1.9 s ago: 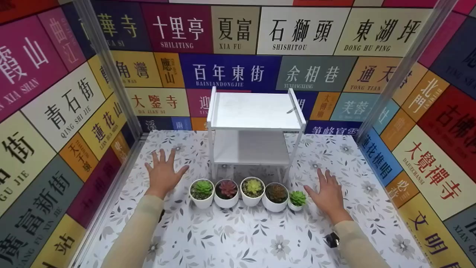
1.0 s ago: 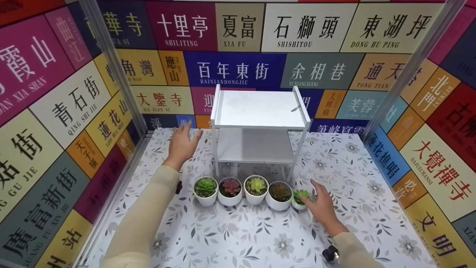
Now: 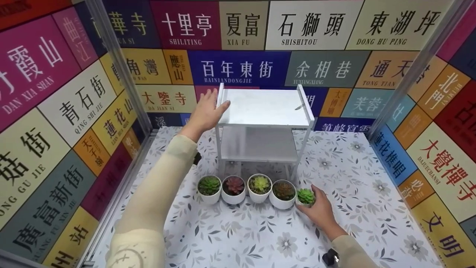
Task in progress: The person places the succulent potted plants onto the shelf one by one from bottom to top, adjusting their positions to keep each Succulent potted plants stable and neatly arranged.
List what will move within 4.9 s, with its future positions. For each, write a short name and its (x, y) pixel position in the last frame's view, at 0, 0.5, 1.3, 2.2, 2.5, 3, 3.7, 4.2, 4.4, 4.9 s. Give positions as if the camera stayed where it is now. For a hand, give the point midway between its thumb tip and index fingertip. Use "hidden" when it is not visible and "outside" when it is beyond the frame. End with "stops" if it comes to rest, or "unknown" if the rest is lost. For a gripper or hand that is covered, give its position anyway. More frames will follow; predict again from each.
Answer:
small green succulent in white pot: (305, 198) (306, 198) (305, 198) (309, 196) (310, 194) (312, 190) (310, 182) (306, 177) (304, 174) (299, 170)
left hand: (227, 92) (235, 98) unknown
right hand: (309, 190) (309, 191) (307, 194) (310, 192) (313, 190) (315, 187) (312, 178) (308, 173) (305, 170) (300, 166)

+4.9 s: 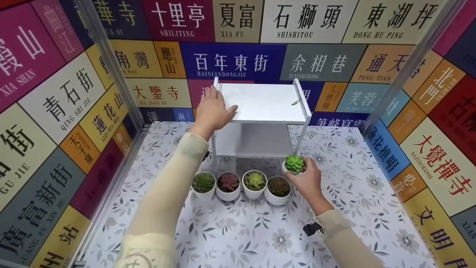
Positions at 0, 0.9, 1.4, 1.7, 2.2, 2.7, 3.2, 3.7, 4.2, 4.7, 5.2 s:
small green succulent in white pot: (295, 166) (291, 159) (289, 157) (288, 155) (287, 152) (286, 149) (286, 147) stops
right hand: (295, 162) (293, 156) (291, 154) (290, 153) (289, 152) (290, 151) (291, 151) (292, 153) (292, 161) (291, 165) (288, 172)

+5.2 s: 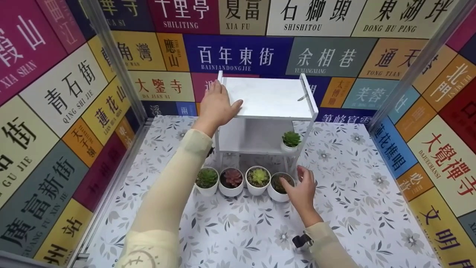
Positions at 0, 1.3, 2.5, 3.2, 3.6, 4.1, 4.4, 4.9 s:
brownish succulent in round white pot: (280, 187) (282, 186) (282, 185) (282, 185) (283, 184) (286, 183) stops
right hand: (293, 168) (286, 180) (285, 182) (286, 182) (287, 182) (289, 180) (290, 179) (290, 175)

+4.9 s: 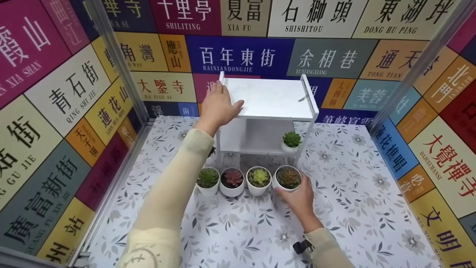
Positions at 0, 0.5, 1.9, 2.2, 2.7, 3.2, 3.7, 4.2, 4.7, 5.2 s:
brownish succulent in round white pot: (287, 179) (288, 177) (284, 165) (283, 163) (281, 159) (278, 158) (277, 157) (277, 155) (275, 153) (274, 152)
right hand: (291, 176) (291, 175) (289, 163) (287, 159) (286, 156) (283, 155) (282, 154) (282, 151) stops

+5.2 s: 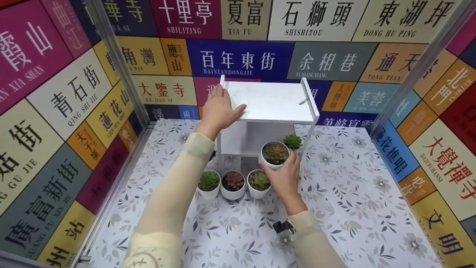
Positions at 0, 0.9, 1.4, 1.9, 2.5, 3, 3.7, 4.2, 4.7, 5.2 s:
brownish succulent in round white pot: (274, 155) (274, 154) (273, 153) (273, 152) (272, 151) (273, 149) (271, 146) (271, 145) (269, 144) (268, 142)

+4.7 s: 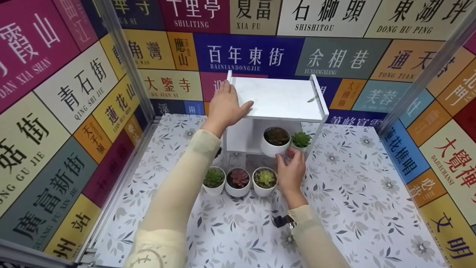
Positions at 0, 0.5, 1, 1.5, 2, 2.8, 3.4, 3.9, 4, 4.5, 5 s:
right hand: (287, 149) (287, 151) (287, 152) (288, 154) (289, 158) (283, 164) (279, 170) (276, 170) (276, 171) (273, 175) (272, 177)

